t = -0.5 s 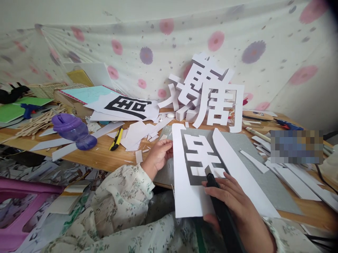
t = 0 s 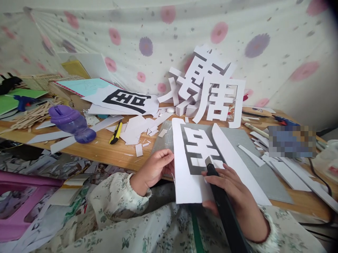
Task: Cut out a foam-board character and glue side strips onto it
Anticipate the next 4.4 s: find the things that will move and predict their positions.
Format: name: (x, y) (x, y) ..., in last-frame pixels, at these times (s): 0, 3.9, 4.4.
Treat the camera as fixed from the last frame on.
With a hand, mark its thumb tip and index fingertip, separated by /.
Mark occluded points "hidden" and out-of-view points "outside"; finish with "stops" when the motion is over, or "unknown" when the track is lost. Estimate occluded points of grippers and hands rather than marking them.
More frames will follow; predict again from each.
large black utility knife: (225, 207) (216, 211) (223, 223)
left hand: (179, 154)/(174, 162) (156, 145)/(157, 147) (183, 165)/(175, 174)
right hand: (204, 198)/(206, 180) (198, 195)/(199, 178) (202, 203)/(202, 186)

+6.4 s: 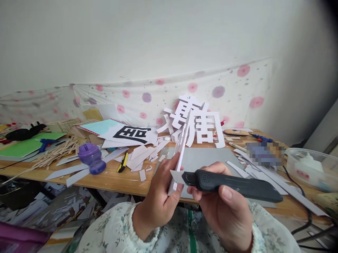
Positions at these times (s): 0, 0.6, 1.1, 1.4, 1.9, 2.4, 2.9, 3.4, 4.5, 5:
white foam board with character cut-out: (181, 153) (180, 155) (180, 154) (182, 154) (184, 154) (187, 151) (188, 150) (188, 150) (181, 156) (179, 152)
large black utility knife: (232, 186) (225, 179) (226, 176) (223, 176) (225, 173) (226, 167) (228, 164) (232, 159) (219, 200) (182, 200)
left hand: (179, 182)/(181, 157) (179, 184)/(181, 157) (177, 186)/(179, 158) (178, 187)/(182, 160) (179, 189)/(186, 165) (180, 190)/(186, 163) (179, 189)/(184, 163) (180, 191)/(186, 163) (148, 176)/(160, 164) (150, 176)/(159, 161)
right hand: (221, 187)/(208, 180) (218, 181)/(210, 176) (221, 178)/(211, 172) (218, 178)/(210, 172) (221, 174)/(212, 169) (222, 168)/(215, 165) (223, 163)/(215, 160) (226, 158)/(219, 156) (202, 187)/(194, 182) (191, 195)/(178, 171)

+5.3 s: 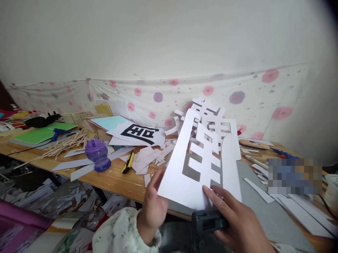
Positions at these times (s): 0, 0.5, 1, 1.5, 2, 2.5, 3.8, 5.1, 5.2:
white foam board with character cut-out: (206, 160) (209, 173) (214, 175) (212, 176) (214, 176) (215, 177) (217, 179) stops
large black utility knife: (210, 221) (221, 232) (227, 234) (227, 236) (231, 240) (234, 243) (238, 247) outside outside
left hand: (152, 181)/(168, 169) (176, 166)/(178, 172) (179, 177)/(178, 183) (178, 172)/(176, 183) (180, 181)/(177, 188) (180, 182)/(176, 192) (182, 192)/(180, 197) (183, 175)/(187, 178) (183, 178)/(188, 178)
right hand: (222, 217)/(203, 188) (236, 228)/(211, 199) (243, 230)/(217, 200) (241, 231)/(215, 202) (246, 235)/(218, 204) (248, 238)/(220, 207) (252, 243)/(222, 208) (254, 248)/(221, 213) (254, 247)/(222, 214)

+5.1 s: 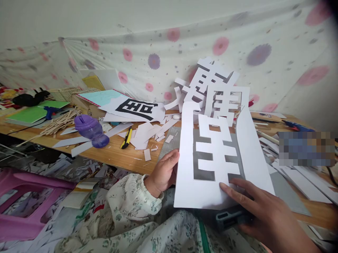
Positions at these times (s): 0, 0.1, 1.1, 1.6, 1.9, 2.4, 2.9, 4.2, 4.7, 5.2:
white foam board with character cut-out: (219, 157) (219, 157) (219, 160) (211, 161) (208, 159) (212, 155) stops
large black utility knife: (234, 218) (234, 218) (234, 215) (221, 200) (219, 193) (251, 181) (267, 163) (220, 158) (219, 162) (216, 163)
left hand: (182, 152)/(187, 154) (182, 155)/(188, 154) (183, 183)/(184, 185) (176, 185)/(175, 185) (177, 181)/(183, 182) (183, 180)/(188, 179) (183, 180)/(188, 177) (183, 178)/(186, 180) (183, 177)/(187, 176) (182, 181)/(190, 178)
right hand: (249, 213)/(221, 186) (249, 212)/(222, 186) (250, 211)/(221, 185) (235, 205)/(211, 179) (229, 198)/(211, 176) (242, 180)/(235, 168) (275, 161)/(246, 158) (213, 156)/(212, 156) (202, 161)/(207, 164) (198, 163)/(203, 167)

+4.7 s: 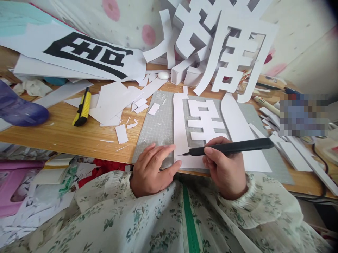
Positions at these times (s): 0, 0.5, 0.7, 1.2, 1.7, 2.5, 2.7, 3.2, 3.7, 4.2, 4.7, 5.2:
large black utility knife: (229, 148) (223, 147) (222, 148) (226, 148) (234, 149) (246, 152) (248, 154) (259, 153) (267, 153) (277, 154) (288, 155) (301, 155)
left hand: (174, 164)/(180, 163) (171, 167)/(182, 163) (172, 167)/(182, 163) (172, 167)/(180, 163) (172, 166)/(181, 163) (170, 166)/(180, 162) (171, 166)/(179, 162) (170, 166)/(179, 162) (168, 165)/(179, 162) stops
right hand: (203, 146)/(208, 148) (196, 148)/(201, 150) (195, 149)/(200, 151) (200, 149)/(205, 150) (206, 149)/(212, 151) (218, 150)/(222, 153) (220, 150)/(225, 154) (229, 150)/(234, 153) (237, 152)/(242, 154) (247, 151)/(251, 153) (258, 152)/(261, 153) (268, 153)/(273, 154)

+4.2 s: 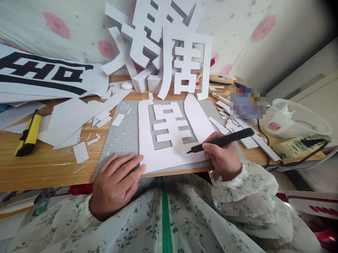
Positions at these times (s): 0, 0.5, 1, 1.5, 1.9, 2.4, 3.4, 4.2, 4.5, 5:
large black utility knife: (222, 141) (231, 139) (240, 138) (243, 136) (252, 135) (264, 133) (220, 149) (177, 149) (176, 149) (180, 148)
left hand: (136, 173)/(146, 168) (135, 172)/(145, 167) (135, 173)/(145, 167) (134, 175)/(145, 167) (131, 175)/(143, 167) (128, 175)/(141, 167) (137, 178)/(148, 170) (136, 177)/(149, 170) (137, 177)/(149, 171) (138, 176)/(148, 170)
right hand: (201, 144)/(206, 145) (210, 142)/(215, 142) (219, 141)/(224, 141) (223, 140)/(227, 139) (231, 138)/(235, 138) (240, 136)/(245, 136) (200, 147)/(204, 149) (154, 154)/(162, 155) (154, 154)/(161, 155) (158, 154)/(166, 154)

